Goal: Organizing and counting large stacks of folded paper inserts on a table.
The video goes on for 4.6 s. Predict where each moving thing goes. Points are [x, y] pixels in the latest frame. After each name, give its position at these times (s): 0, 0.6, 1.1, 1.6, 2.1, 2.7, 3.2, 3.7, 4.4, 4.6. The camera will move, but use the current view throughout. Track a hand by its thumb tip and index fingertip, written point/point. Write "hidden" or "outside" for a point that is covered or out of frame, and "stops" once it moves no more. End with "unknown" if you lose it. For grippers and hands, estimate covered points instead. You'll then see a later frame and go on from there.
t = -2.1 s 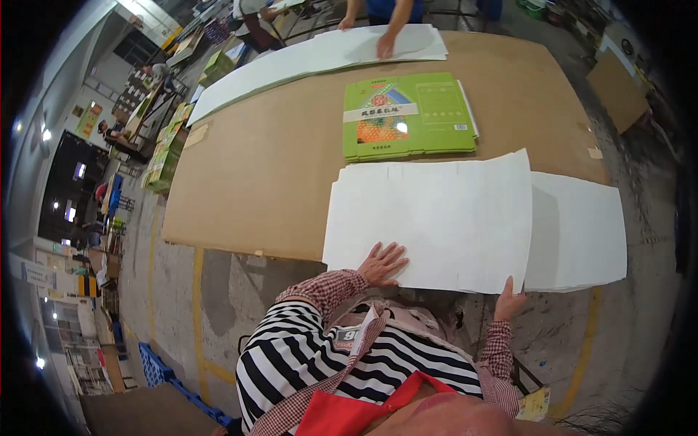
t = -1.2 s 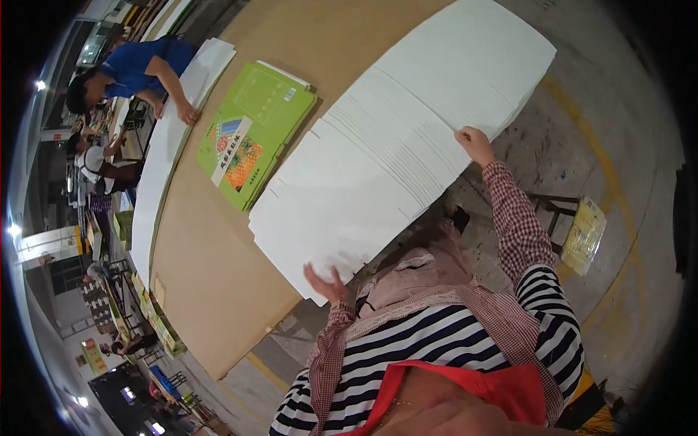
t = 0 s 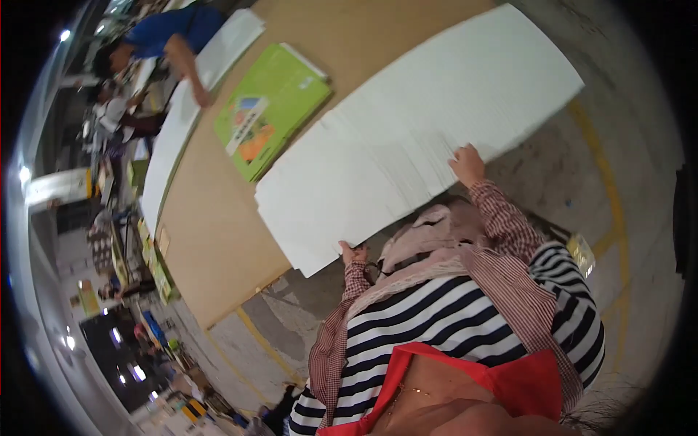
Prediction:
right hand: [453, 160]/[460, 158] [453, 150]/[460, 154] [452, 154]/[455, 158] [453, 153]/[457, 157] [445, 155]/[450, 158] [445, 159]/[449, 162] [440, 157]/[447, 160] [441, 162]/[445, 165] [440, 162]/[445, 164] [436, 159]/[441, 163]

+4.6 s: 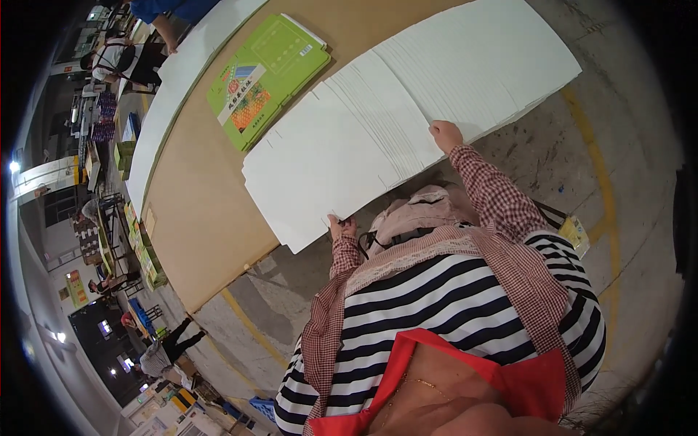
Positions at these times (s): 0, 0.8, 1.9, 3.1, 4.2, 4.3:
left hand: [326, 215]/[336, 212] [323, 216]/[333, 214] [321, 214]/[331, 212] [316, 218]/[325, 215] [310, 226]/[319, 223] [311, 225]/[320, 222]
right hand: [430, 128]/[435, 133] [425, 141]/[431, 141] [427, 137]/[434, 139] [422, 136]/[428, 140] [406, 153]/[420, 158] [408, 152]/[421, 157]

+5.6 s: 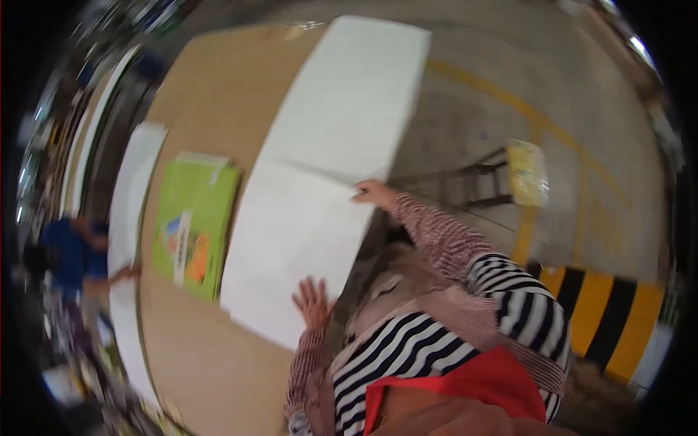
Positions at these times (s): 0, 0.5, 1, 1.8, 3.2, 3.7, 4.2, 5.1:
stack of white paper inserts: [292, 249] [288, 256] [283, 255] [285, 254] [289, 254] [285, 258] stops
right hand: [352, 198]/[357, 198] [348, 218]/[350, 212] [336, 228]/[344, 210] [331, 237]/[329, 225] [350, 224]/[352, 215] [351, 198]/[353, 197] [360, 191]/[367, 195] [360, 191]/[365, 183]

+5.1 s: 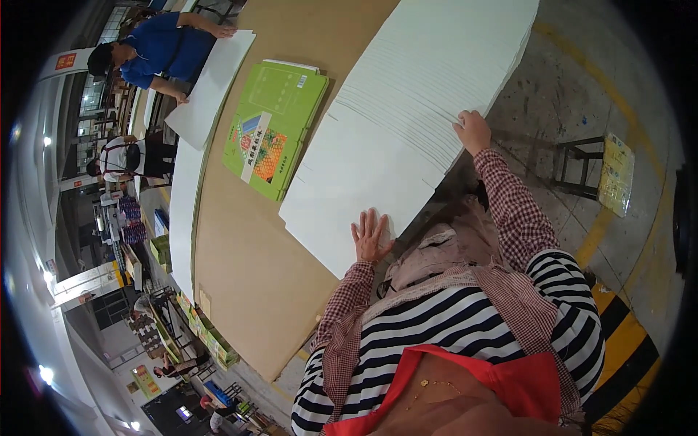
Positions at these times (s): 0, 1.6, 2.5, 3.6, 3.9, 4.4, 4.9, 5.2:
right hand: [456, 124]/[463, 118] [453, 128]/[458, 132] [448, 128]/[454, 134] [454, 133]/[457, 134] [444, 132]/[450, 137] [446, 132]/[453, 136] [441, 136]/[447, 138] [441, 138]/[447, 139]

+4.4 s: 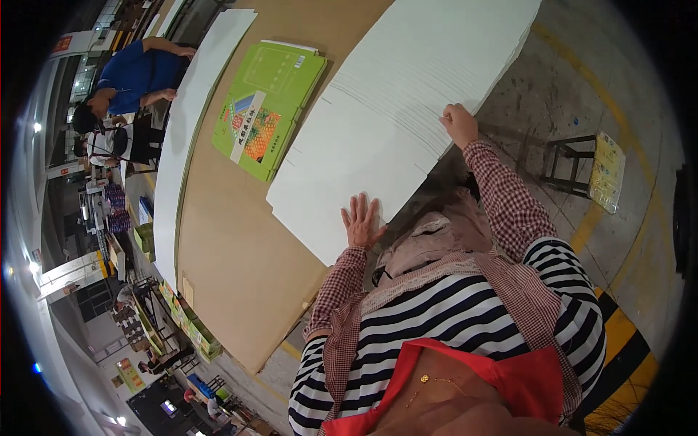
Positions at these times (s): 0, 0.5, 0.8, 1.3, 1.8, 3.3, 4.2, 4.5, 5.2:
right hand: [441, 117]/[448, 121] [436, 121]/[441, 124] [436, 122]/[442, 124] [432, 124]/[439, 126] [446, 117]/[450, 119] [434, 124]/[444, 124] [456, 106]/[461, 105] [455, 92]/[461, 94] [450, 92]/[457, 94]

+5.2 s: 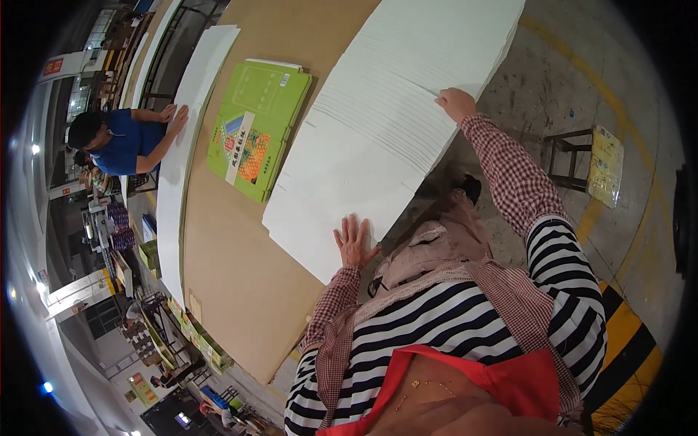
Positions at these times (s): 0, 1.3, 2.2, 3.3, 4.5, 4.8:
stack of white paper inserts: [351, 174] [342, 187] [341, 187] [340, 186] [338, 190] [337, 192]
right hand: [440, 100]/[447, 101] [426, 139]/[432, 137] [421, 142]/[430, 141] [424, 145]/[433, 146] [423, 158]/[427, 156] [416, 162]/[429, 166]

